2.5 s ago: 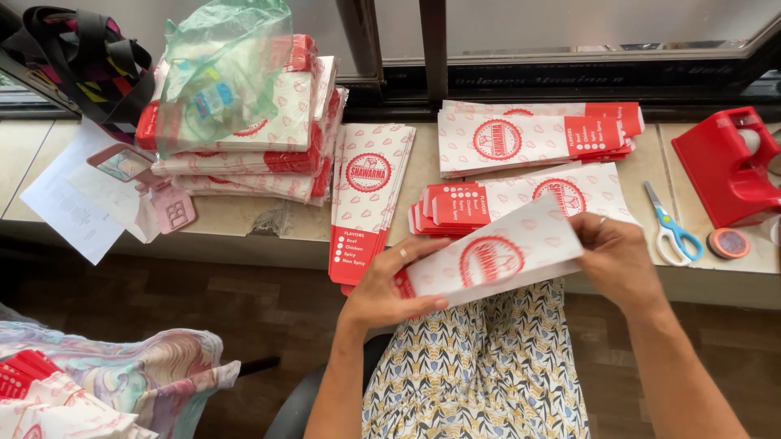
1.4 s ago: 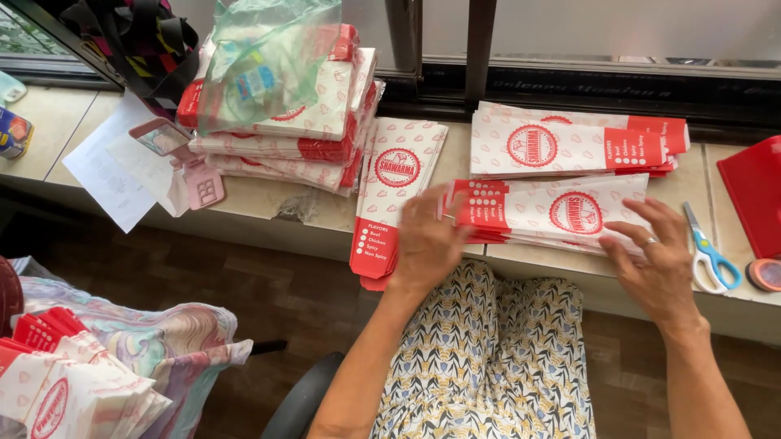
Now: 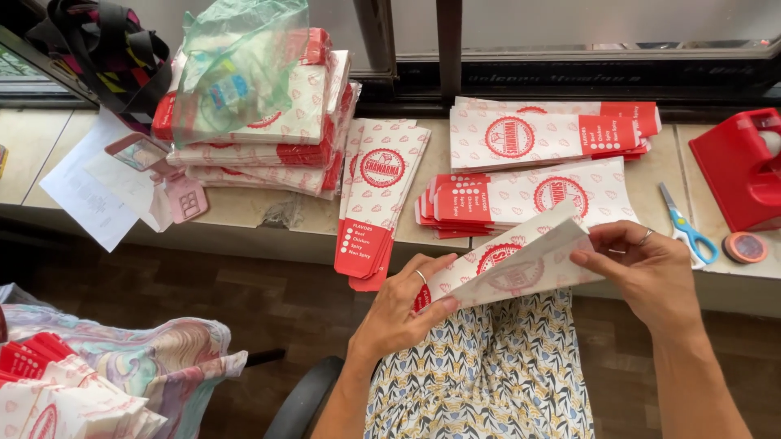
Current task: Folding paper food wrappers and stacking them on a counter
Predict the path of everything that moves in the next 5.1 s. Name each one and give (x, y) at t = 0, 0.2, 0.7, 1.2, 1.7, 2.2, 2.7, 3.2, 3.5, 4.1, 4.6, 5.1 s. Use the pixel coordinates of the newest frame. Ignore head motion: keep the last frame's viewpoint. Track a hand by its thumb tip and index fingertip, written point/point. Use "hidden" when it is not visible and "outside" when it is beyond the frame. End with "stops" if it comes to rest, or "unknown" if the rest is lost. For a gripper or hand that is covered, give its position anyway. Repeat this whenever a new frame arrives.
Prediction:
bunch of red and white paper wrappers: (503, 265) (507, 275) (473, 275) (379, 248) (494, 281) (453, 277) (344, 259) (437, 282) (416, 280) (368, 261) (483, 286) (468, 285)
red and white paper wrapper: hidden hidden (572, 247) (540, 197) (540, 197) (540, 197) hidden hidden hidden hidden hidden hidden
red and white paper wrapper: hidden hidden hidden hidden hidden (557, 243) (551, 199) (539, 193) (539, 193) hidden hidden hidden
red and white paper wrapper: hidden hidden hidden hidden hidden hidden hidden (536, 254) (507, 246) (540, 198) stops
left hand: (456, 303)/(453, 255) (460, 323)/(450, 257) (429, 317)/(418, 261) (352, 304)/(333, 260) (447, 327)/(437, 268) (409, 317)/(401, 270) (310, 319)/(291, 279) (393, 324)/(386, 276) (379, 325)/(373, 279) (339, 319)/(323, 273) (438, 336)/(429, 273) (424, 327)/(415, 273)
right hand: (582, 253)/(590, 236) (592, 249)/(592, 232) (617, 227)/(622, 214) (657, 190)/(654, 190) (569, 262)/(570, 235) (603, 225)/(607, 211) (644, 187)/(643, 186) (569, 242)/(573, 225) (566, 233)/(562, 210) (658, 191)/(658, 194) (560, 257)/(558, 245) (592, 241)/(603, 239)

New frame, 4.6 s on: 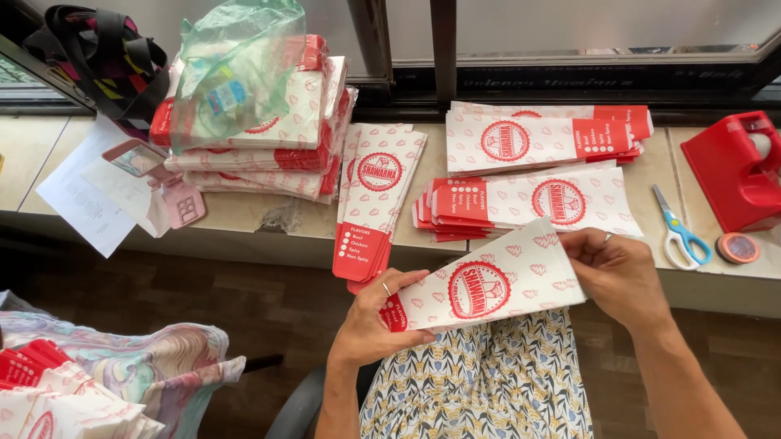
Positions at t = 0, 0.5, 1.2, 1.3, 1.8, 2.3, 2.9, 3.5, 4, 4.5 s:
bunch of red and white paper wrappers: (478, 287) (464, 287) (414, 270) (448, 280) (458, 286) (340, 264) (457, 290) (380, 264) (474, 292) (388, 269)
red and white paper wrapper: hidden (572, 249) (528, 202) (528, 202) (528, 202) hidden hidden hidden hidden hidden
red and white paper wrapper: hidden hidden hidden hidden (560, 249) (543, 198) (529, 198) hidden hidden hidden
red and white paper wrapper: hidden hidden hidden hidden hidden hidden (558, 255) (532, 205) (532, 205) hidden
left hand: (434, 337)/(425, 274) (421, 328)/(412, 274) (381, 322)/(367, 273) (408, 327)/(398, 275) (416, 331)/(406, 277) (320, 324)/(297, 282) (414, 336)/(404, 279) (356, 328)/(341, 276) (432, 342)/(420, 276) (362, 321)/(346, 277)
right hand: (554, 257)/(553, 245) (586, 242)/(596, 239) (613, 207)/(611, 198) (563, 248)/(564, 226) (577, 247)/(573, 234) (639, 192)/(642, 190) (568, 254)/(565, 240) (653, 189)/(652, 180) (559, 257)/(555, 240) (658, 212)/(659, 207)

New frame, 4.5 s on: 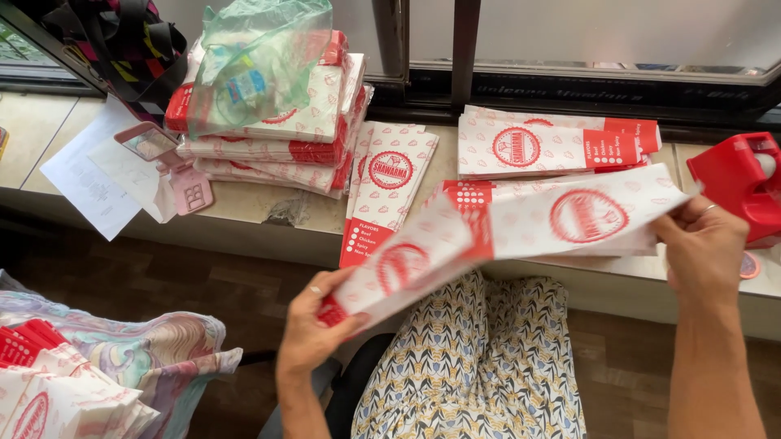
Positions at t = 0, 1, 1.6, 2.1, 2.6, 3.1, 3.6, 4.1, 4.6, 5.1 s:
bunch of red and white paper wrappers: (400, 266) (433, 274) (471, 278) (567, 210) (535, 202) (535, 202) (535, 202) (535, 202) (535, 202) hidden
red and white paper wrapper: (567, 219) (534, 196) hidden hidden hidden hidden hidden hidden hidden hidden
red and white paper wrapper: hidden (562, 244) (544, 204) hidden hidden hidden hidden hidden hidden hidden
bunch of red and white paper wrappers: (383, 198) (383, 198) (383, 198) (383, 198) (381, 199) (485, 243) (507, 264) (505, 270) (504, 287) (354, 248)
red and white paper wrapper: hidden hidden hidden hidden hidden hidden hidden hidden (601, 263) (551, 211)
left hand: (368, 317)/(354, 272) (393, 321)/(382, 266) (416, 330)/(411, 272) (397, 246)/(377, 220) (376, 232)/(369, 220) (394, 270)/(400, 266) (465, 322)/(435, 255) (451, 315)/(446, 275) (445, 339)/(435, 283) (329, 314)/(311, 275)
right hand: (665, 226)/(666, 221) (639, 228)/(638, 213) (616, 237)/(590, 218) (659, 206)/(666, 204) (543, 240)/(541, 199) (596, 249)/(602, 173) (592, 241)/(586, 227) (587, 255)/(589, 235) (600, 254)/(599, 236) (660, 208)/(658, 205)

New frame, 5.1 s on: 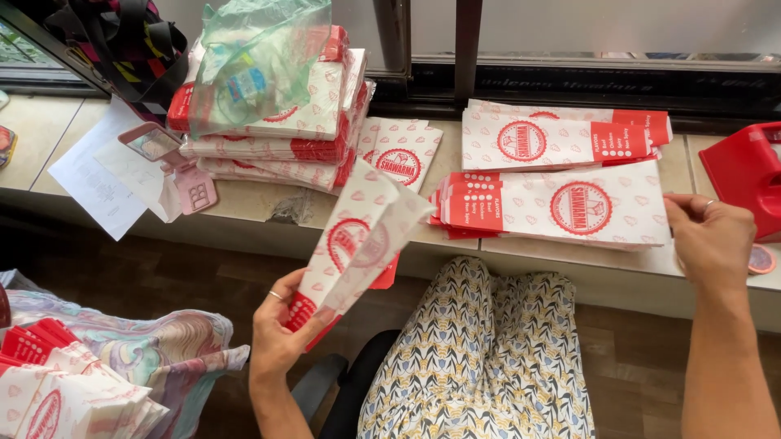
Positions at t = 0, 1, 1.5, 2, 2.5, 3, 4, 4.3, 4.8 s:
bunch of red and white paper wrappers: (356, 246) (463, 281) (379, 261) (483, 287) (367, 259) (485, 286) (380, 262) (477, 287) (441, 280)
red and white paper wrapper: (556, 206) (539, 197) hidden hidden hidden hidden hidden hidden hidden
red and white paper wrapper: hidden (570, 246) (552, 203) (552, 203) hidden hidden hidden hidden hidden
red and white paper wrapper: hidden hidden hidden (578, 258) (562, 204) (549, 204) hidden hidden hidden
left hand: (332, 313)/(314, 274) (411, 328)/(402, 280) (341, 323)/(327, 283) (423, 334)/(418, 283) (335, 322)/(322, 282) (428, 334)/(420, 281) (342, 324)/(328, 284) (420, 334)/(413, 283) (393, 328)/(385, 282)
right hand: (668, 202)/(666, 198) (623, 231)/(621, 209) (673, 191)/(669, 187) (588, 249)/(587, 239) (671, 188)/(674, 182) (566, 260)/(566, 249) (671, 192)/(670, 187) (558, 263)/(559, 245) (640, 240)/(632, 224)

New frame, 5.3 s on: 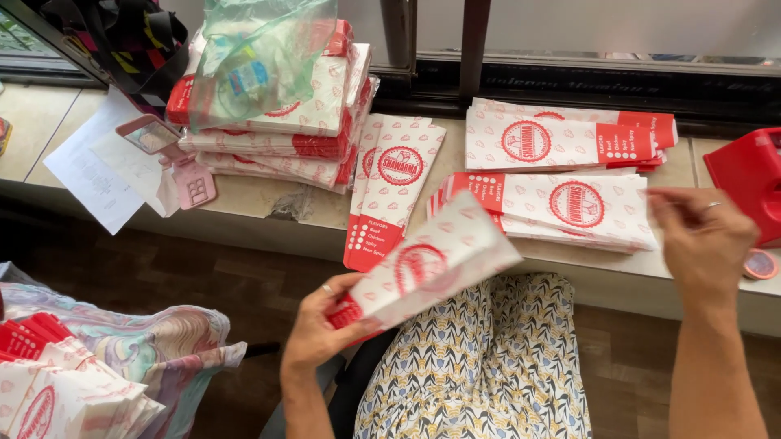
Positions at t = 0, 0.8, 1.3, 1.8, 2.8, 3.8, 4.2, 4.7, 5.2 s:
bunch of red and white paper wrappers: (421, 268) (380, 261) (471, 282) (491, 286) (392, 201) (392, 201) (376, 217) (411, 246) (470, 265)
red and white paper wrapper: hidden (572, 211) (552, 199) (552, 199) hidden hidden hidden hidden hidden
red and white paper wrapper: hidden hidden hidden (587, 258) (547, 204) stops
left hand: (377, 325)/(367, 281) (348, 321)/(333, 279) (416, 333)/(409, 282) (431, 330)/(426, 279) (429, 237)/(381, 187) (436, 230)/(402, 183) (383, 247)/(353, 209) (387, 288)/(371, 240) (419, 314)/(410, 251)
right hand: (652, 200)/(651, 193) (656, 205)/(674, 193) (576, 252)/(575, 232) (590, 252)/(627, 268) (641, 210)/(653, 176) (568, 252)/(561, 193) (580, 243)/(572, 186) (549, 217)/(542, 188) (581, 215)/(582, 207)

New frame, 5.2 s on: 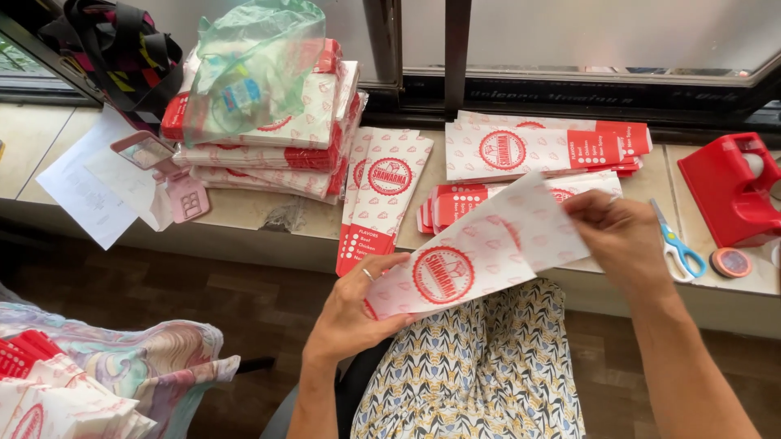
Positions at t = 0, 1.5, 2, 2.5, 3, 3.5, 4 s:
bunch of red and white paper wrappers: (458, 266) (525, 203) stops
bunch of red and white paper wrappers: (382, 204) (382, 204) (382, 204) (363, 184) (498, 248) (498, 266) (502, 274)
left hand: (411, 317)/(401, 255) (497, 235)/(504, 200) (410, 221)/(385, 198) (360, 211)/(358, 209) (468, 314)/(438, 235) (444, 295)/(445, 256) (449, 313)/(440, 254)
right hand: (565, 219)/(565, 211) (570, 232)/(561, 193) (585, 233)/(588, 195) (589, 220)/(589, 194) (560, 242)/(578, 220) (593, 229)/(583, 222) (587, 249)/(586, 232)

